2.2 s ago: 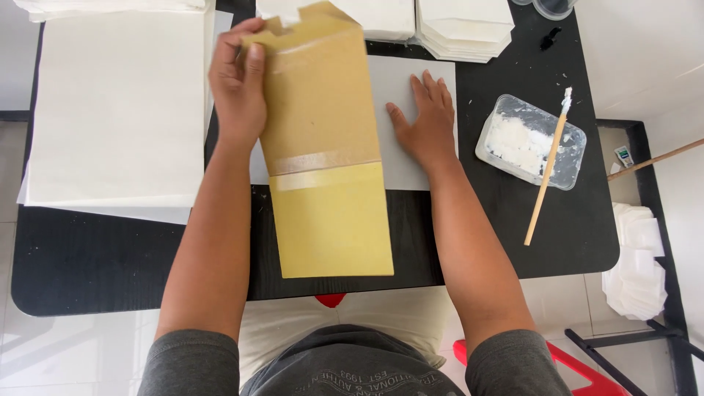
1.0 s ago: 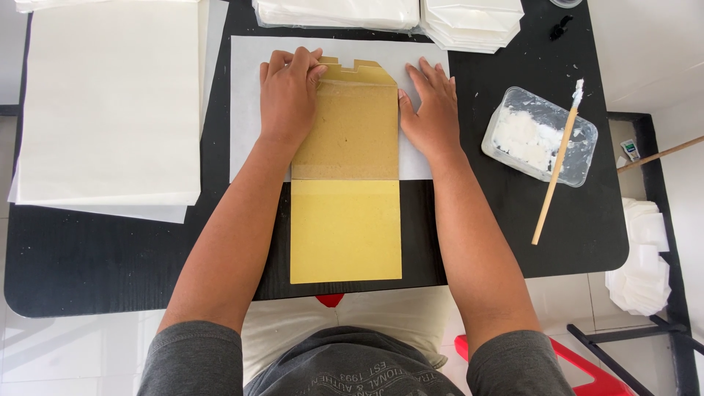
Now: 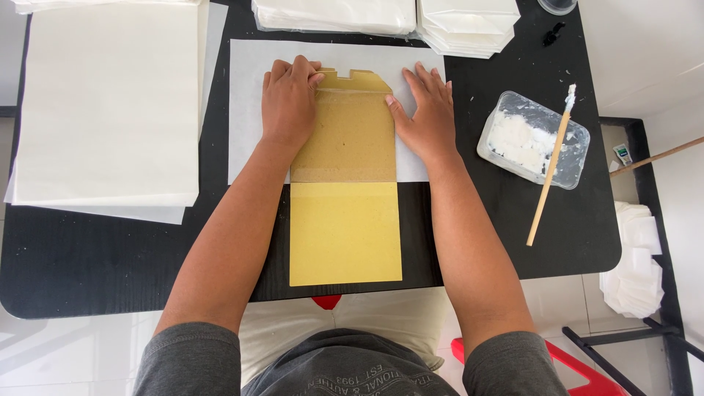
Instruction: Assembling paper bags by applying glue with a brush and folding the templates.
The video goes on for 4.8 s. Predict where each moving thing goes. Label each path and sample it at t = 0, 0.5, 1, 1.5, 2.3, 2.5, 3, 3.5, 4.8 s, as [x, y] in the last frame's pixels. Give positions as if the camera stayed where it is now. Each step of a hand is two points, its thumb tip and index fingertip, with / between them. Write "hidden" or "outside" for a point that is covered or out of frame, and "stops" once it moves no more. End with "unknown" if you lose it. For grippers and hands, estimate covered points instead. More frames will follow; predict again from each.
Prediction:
white paper sheet: [337, 112] [337, 112] [337, 112] [337, 112] [331, 114] [336, 114] [327, 112] [301, 114] [301, 114]
left hand: [315, 73]/[311, 79] [315, 71]/[310, 81] [317, 73]/[312, 83] [348, 99]/[335, 60] [368, 136]/[358, 93] [369, 137]/[358, 93] [366, 135]/[356, 92] stops

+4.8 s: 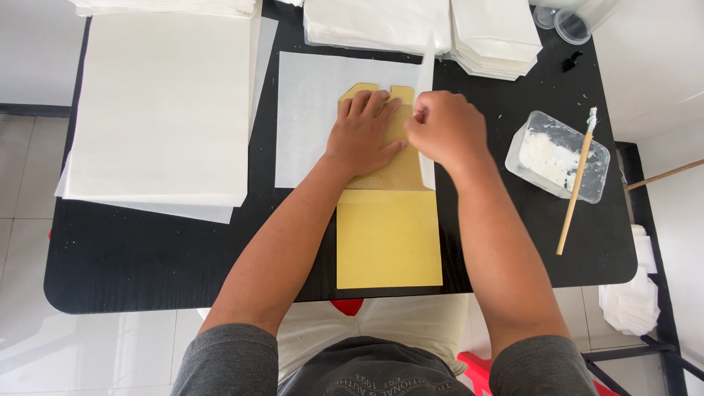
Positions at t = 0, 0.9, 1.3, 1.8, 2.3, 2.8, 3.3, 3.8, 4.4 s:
white paper sheet: [352, 121] [387, 122] [399, 130] [410, 139] [405, 125] [396, 134] [404, 124] [397, 133] [396, 137]
left hand: [399, 143]/[395, 106] [402, 135]/[390, 102] [409, 146]/[398, 107] [406, 150]/[433, 124] [451, 169]/[447, 136] [453, 128]/[446, 86] [447, 169]/[446, 128] [455, 151]/[451, 116] [456, 128]/[445, 87]
right hand: [419, 126]/[420, 132] [411, 178]/[429, 152] [419, 214]/[440, 180] [424, 221]/[439, 192] [423, 220]/[438, 193] [430, 219]/[441, 190] [427, 216]/[440, 191] [427, 217]/[439, 192] [433, 218]/[441, 192]

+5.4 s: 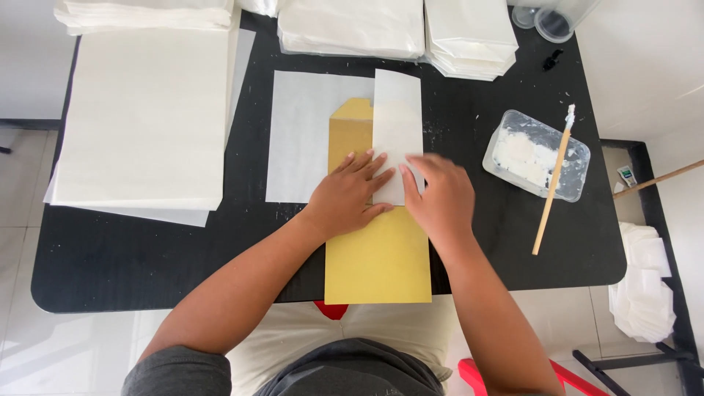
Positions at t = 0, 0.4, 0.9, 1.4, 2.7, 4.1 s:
white paper sheet: [378, 137] [368, 136] [369, 138] [328, 139] [333, 141] [377, 133]
left hand: [392, 209]/[392, 173] [392, 209]/[389, 173] [379, 187]/[375, 168] [320, 142]/[290, 109] [307, 109]/[280, 128] [376, 164]/[374, 154]
right hand: [402, 171]/[406, 161] [373, 118]/[381, 91] [373, 116]/[381, 89] [371, 116]/[383, 89] [376, 115]/[387, 84] [393, 106]/[396, 78]

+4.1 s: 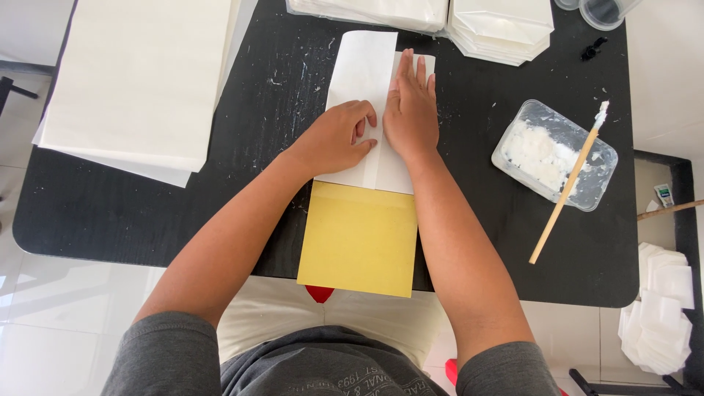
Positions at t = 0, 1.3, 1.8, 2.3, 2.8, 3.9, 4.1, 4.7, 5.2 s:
yellow and brown cardboard template: [364, 198] [364, 198] [364, 198] [364, 198] [364, 198] [392, 208] [408, 210] stops
white paper sheet: [376, 110] [382, 114] [388, 121] [386, 117] [386, 121] [402, 126] [426, 128] stops
left hand: [371, 143]/[370, 132] [381, 145]/[376, 107] [385, 145]/[381, 99] [382, 148]/[384, 109] [377, 146]/[378, 102] [408, 142]/[411, 110] [429, 148]/[437, 116] [417, 112]/[411, 71] [396, 164]/[387, 135]
right hand: [398, 82]/[406, 51] [332, 104]/[334, 83] [321, 69]/[340, 51] [298, 81]/[328, 44] [320, 63]/[338, 42] [408, 177]/[433, 143] [417, 170]/[436, 133] [422, 174]/[421, 143] [418, 172]/[421, 145]

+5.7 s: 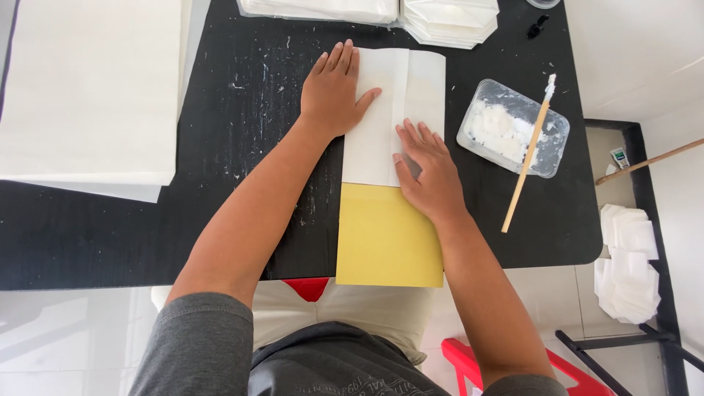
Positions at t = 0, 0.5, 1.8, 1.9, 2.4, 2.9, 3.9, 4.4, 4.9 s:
white paper sheet: [394, 117] [393, 116] [394, 114] [392, 114] [364, 111] [357, 113] stops
wooden glue brush: [529, 154] [529, 154] [529, 154] [529, 154] [529, 154] [529, 154] [529, 154] [582, 149] [659, 134]
left hand: [377, 88]/[355, 48] [367, 183]/[346, 138] [368, 155]/[376, 80] [364, 146]/[394, 108] [304, 142]/[287, 78] [374, 164]/[382, 123] [394, 174]/[397, 137] stops
right hand: [398, 156]/[397, 126] [390, 161]/[391, 133] [405, 156]/[398, 128] [408, 154]/[399, 125] [404, 155]/[396, 128] [404, 158]/[398, 128] [558, 182]/[536, 143] [573, 137]/[563, 130] [603, 129]/[596, 133]

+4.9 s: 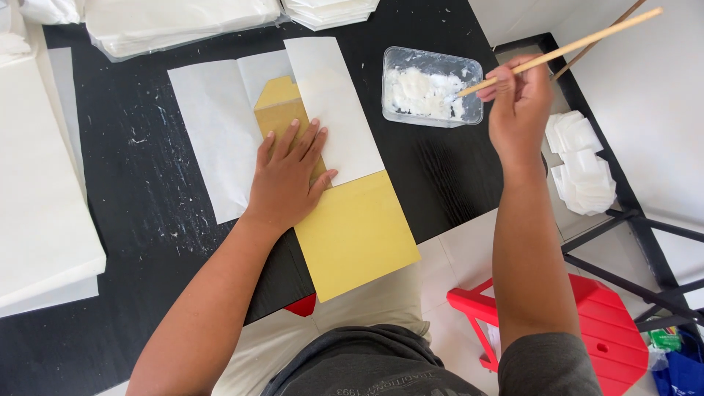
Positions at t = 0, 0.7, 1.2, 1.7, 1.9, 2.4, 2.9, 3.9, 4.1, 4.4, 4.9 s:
wooden glue brush: [553, 55] [571, 65] [570, 69] [548, 71] [557, 74] [582, 90] [485, 69] [302, 132] stops
left hand: [333, 171]/[323, 131] [330, 171]/[321, 132] [330, 171]/[321, 131] [328, 172]/[321, 132] [328, 172]/[321, 132] [329, 173]/[321, 132] [338, 174]/[313, 122] [310, 169]/[308, 133] [301, 169]/[313, 129] [265, 163]/[278, 123] [313, 165]/[317, 125]
right hand: [506, 65]/[501, 70] [524, 69]/[521, 72] [510, 74]/[510, 75] [480, 84]/[478, 77] [484, 82]/[484, 75] [518, 79]/[518, 71] [443, 67]/[447, 60] [241, 174]/[240, 158] [241, 176]/[238, 159] [243, 176]/[241, 157] [240, 186]/[234, 169]

